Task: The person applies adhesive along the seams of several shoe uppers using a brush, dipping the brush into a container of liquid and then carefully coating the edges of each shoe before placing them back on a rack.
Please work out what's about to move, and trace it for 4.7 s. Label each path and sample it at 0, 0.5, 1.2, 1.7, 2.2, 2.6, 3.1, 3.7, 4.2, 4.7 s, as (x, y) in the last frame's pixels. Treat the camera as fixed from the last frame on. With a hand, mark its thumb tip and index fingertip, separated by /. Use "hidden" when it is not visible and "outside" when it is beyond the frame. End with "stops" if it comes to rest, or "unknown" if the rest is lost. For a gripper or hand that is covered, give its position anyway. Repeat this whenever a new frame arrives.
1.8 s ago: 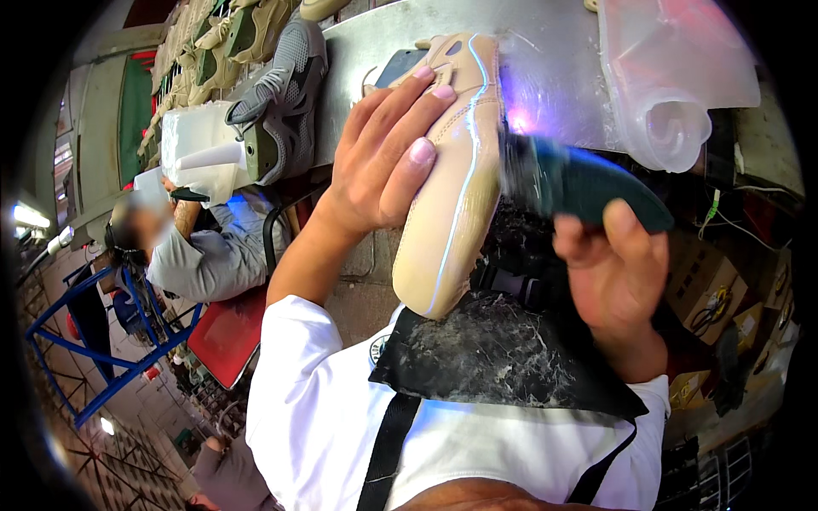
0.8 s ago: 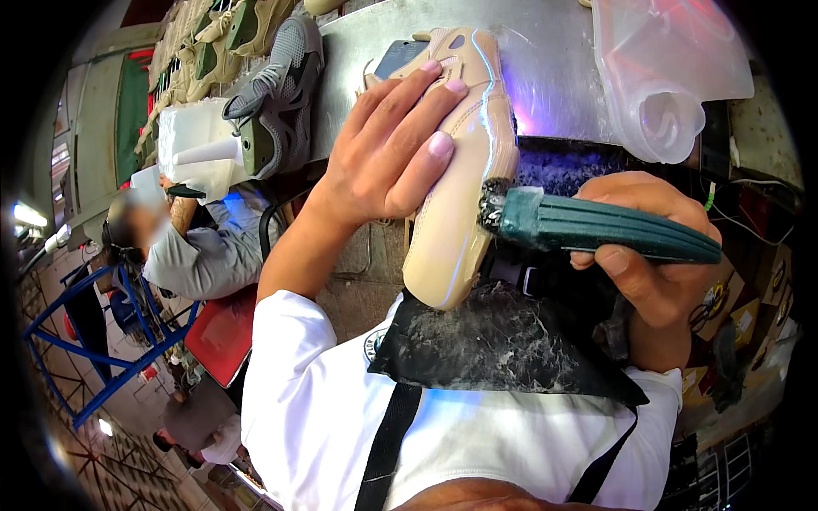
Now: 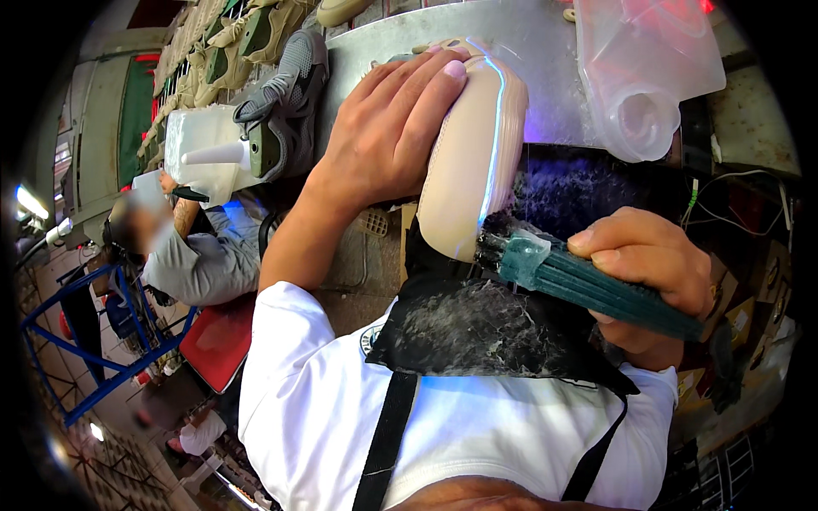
beige shoe upper on a last: (473, 147) (518, 94) (509, 37) (474, 21) (469, 39) (453, 58) (441, 74) (436, 74) (438, 63) (430, 16)
dark green glue brush: (588, 281) (675, 234) (697, 61) (664, 9) (628, 57) (595, 76) (556, 86) (547, 107) (554, 84) (627, 94)
left hand: (459, 117)/(464, 65) (488, 104)/(508, 6) (463, 112)/outside (436, 112)/outside (457, 106)/outside (438, 83)/outside (453, 55)/outside (449, 53)/outside (444, 56)/outside (419, 96)/outside
right hand: (586, 298)/(605, 251) (680, 259)/(701, 205) (700, 128)/(691, 47) (696, 81)/outside (667, 92)/(635, 32) (621, 104)/(598, 57) (575, 103)/(552, 64) (553, 127)/(543, 92) (552, 100)/(549, 65) (653, 111)/(626, 87)

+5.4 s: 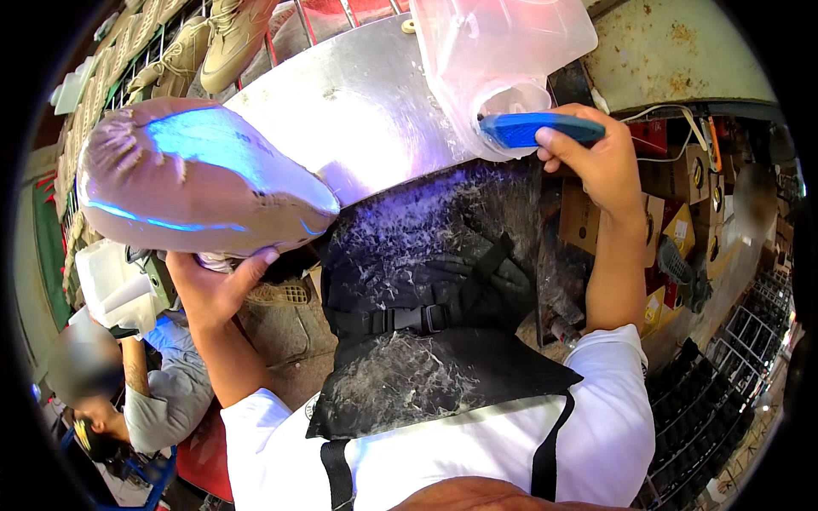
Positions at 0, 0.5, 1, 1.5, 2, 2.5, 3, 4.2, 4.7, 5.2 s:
beige shoe upper on a last: (204, 176) (301, 211) (305, 238) (315, 244) (305, 241) (307, 244) (314, 244) (305, 203) (280, 209) (269, 230)
dark green glue brush: (539, 129) (459, 115) (479, 174) (485, 214) (459, 260) (470, 267) (493, 258) (524, 173) (501, 123) (485, 121)
left hand: (268, 254)/(218, 200) (252, 247)/(260, 107) (260, 270)/(275, 108) (273, 269)/(280, 106) (278, 246)/(262, 91) (281, 216)/(255, 79) (262, 198)/(269, 90) (229, 156)/(273, 137) (223, 214)/(282, 189) (283, 236)/(343, 217)
right hand: (541, 131)/(537, 118) (515, 133)/(470, 113) (497, 244)/(474, 168) (501, 253)/(484, 175) (474, 284)/(458, 233) (481, 296)/(469, 253) (508, 297)/(485, 237) (495, 182)/(458, 150) (442, 155)/(413, 137) (457, 142)/(429, 132)

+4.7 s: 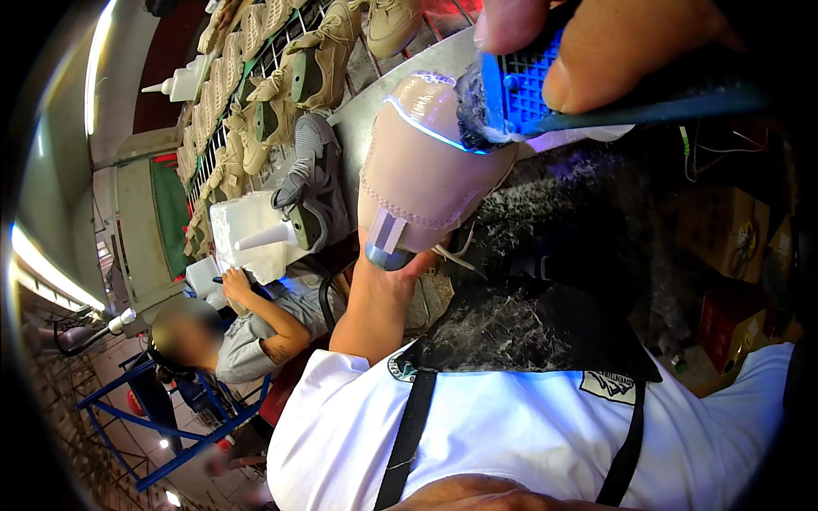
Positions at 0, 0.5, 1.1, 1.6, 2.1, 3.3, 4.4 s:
beige shoe upper on a last: (428, 166) (419, 181) (443, 200) (448, 171) (463, 170) outside outside
dark green glue brush: (594, 100) (582, 98) (623, 122) (583, 190) (604, 139) (738, 155) (711, 145)
gray sneaker on a last: (313, 179) (313, 179) (313, 179) (313, 179) (313, 179) hidden (324, 156)
left hand: (378, 168)/(430, 153) (429, 188)/(481, 177) (431, 180)/(488, 162) (392, 140)/(393, 81) (408, 134)/(411, 67) outside (332, 177)/(300, 136)
right hand: (553, 123)/(531, 110) (563, 114)/(543, 106) (661, 118)/(630, 104) (606, 210)/(585, 160) (613, 147)/(590, 113) (756, 177)/(733, 154) (729, 162)/(708, 131)

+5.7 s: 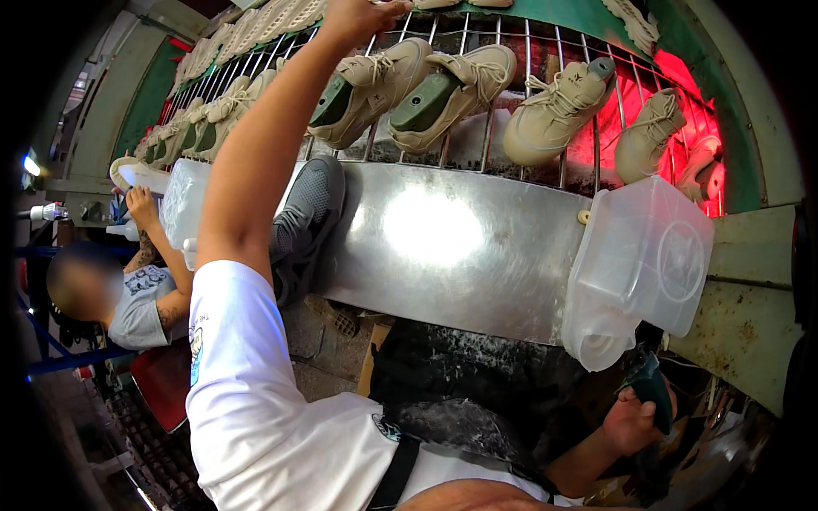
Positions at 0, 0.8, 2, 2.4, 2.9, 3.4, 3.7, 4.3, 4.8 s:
dark green glue brush: (649, 390) (649, 394) (663, 395) (656, 400) (632, 403) (627, 377) (628, 357) (619, 353) (620, 333)
gray sneaker on a last: (304, 224) (303, 154) (516, 39) (515, 39) (512, 28) hidden hidden hidden hidden
beige shoe upper on a last: (371, 92) (371, 92) (371, 92) (371, 92) (402, 88) (335, 147) (390, 280) (432, 224) (289, 214)
left hand: (409, 16)/(396, 8) (273, 218)/(284, 138) (485, 32)/(521, 17) (483, 27)/(531, 4) (423, 61)/(415, 36) outside (420, 220)/(377, 70) (422, 246)/(423, 175) (363, 301)/(339, 213)
right hand: (655, 404)/(641, 383) (644, 423)/(657, 380) (650, 447)/(675, 421) (654, 444)/(671, 409) (644, 454)/(655, 410) (662, 416)/(652, 367) (636, 355)/(643, 336) (614, 350)/(629, 336) (578, 377)/(615, 348)

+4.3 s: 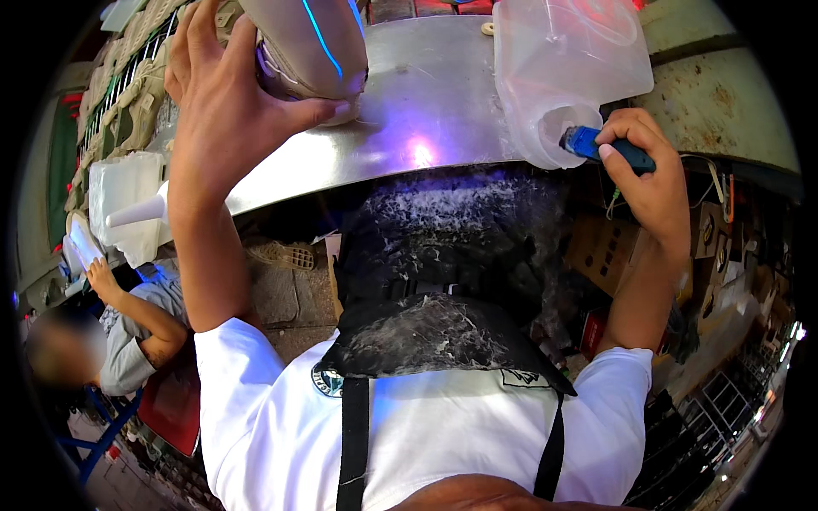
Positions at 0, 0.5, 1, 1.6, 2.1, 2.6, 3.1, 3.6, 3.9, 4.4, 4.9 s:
dark green glue brush: (606, 148) (597, 125) (597, 125) (597, 125) (597, 125) (597, 125) (616, 140) (593, 142) (597, 143) (610, 162) (437, 137)
beige shoe upper on a last: (311, 54) (159, 115) (184, 289) (191, 260) (186, 248) (250, 80) (289, 61) (262, 96) (254, 131) (326, 193) (343, 211)
left hand: (314, 90)/(278, 3) (254, 161)/(205, 77) (155, 236)/(125, 211) (170, 208)/(141, 184) (173, 202)/(147, 174) (309, 180)/(313, 112) (324, 166)/(282, 49) (310, 146)/(305, 89) (320, 183)/(298, 117) (299, 200)/(275, 135) (354, 217)/(304, 232)
right hand: (599, 152)/(609, 131) (566, 177)/(596, 123) (321, 205)/(323, 145) (338, 211)/(340, 151) (319, 254)/(304, 219) (610, 144)/(642, 112) (598, 128)/(610, 126) (586, 146)/(588, 132) (596, 146)/(596, 129) (631, 158)/(620, 155) (475, 150)/(438, 137)

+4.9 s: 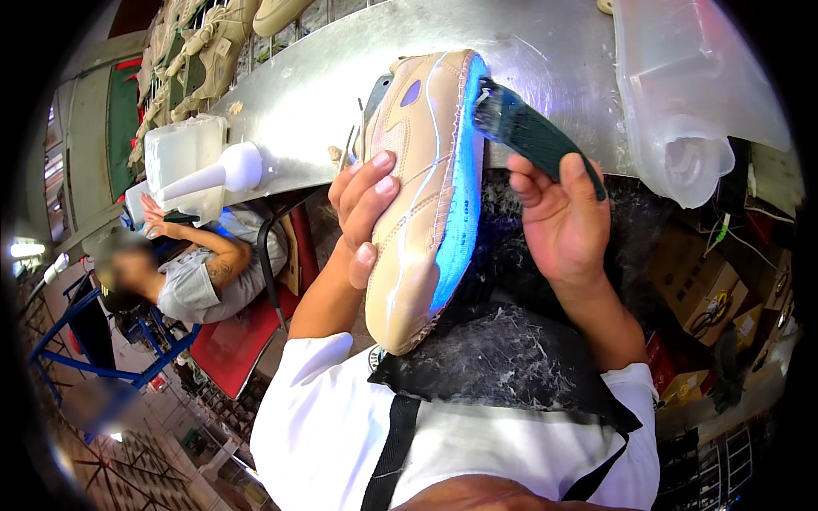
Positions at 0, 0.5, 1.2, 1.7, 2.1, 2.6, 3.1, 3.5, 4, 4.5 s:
dark green glue brush: (537, 135) (545, 182) (539, 169) (552, 125) (559, 95) (545, 170) (539, 238) (545, 251) (552, 304) (593, 215)
beige shoe upper on a last: (422, 198) (420, 189) (421, 181) (418, 177) (424, 179) (419, 185) (426, 190) (429, 195) (435, 217) (441, 217)
left hand: (432, 210)/(370, 237) (435, 215)/(359, 242) (427, 246)/(365, 265) (434, 247)/(364, 266) (431, 246)/(376, 267) (428, 234)/(371, 256) (424, 236)/(394, 266) (422, 233)/(404, 264) (431, 229)/(414, 255) (440, 219)/(427, 239)
right hand: (579, 159)/(538, 135) (546, 214)/(539, 173) (533, 184)/(540, 165) (544, 139)/(542, 109) (539, 110)/(547, 79) (547, 191)/(539, 154) (534, 259)/(535, 226) (547, 269)/(543, 237) (552, 318)/(549, 280) (596, 227)/(587, 197)

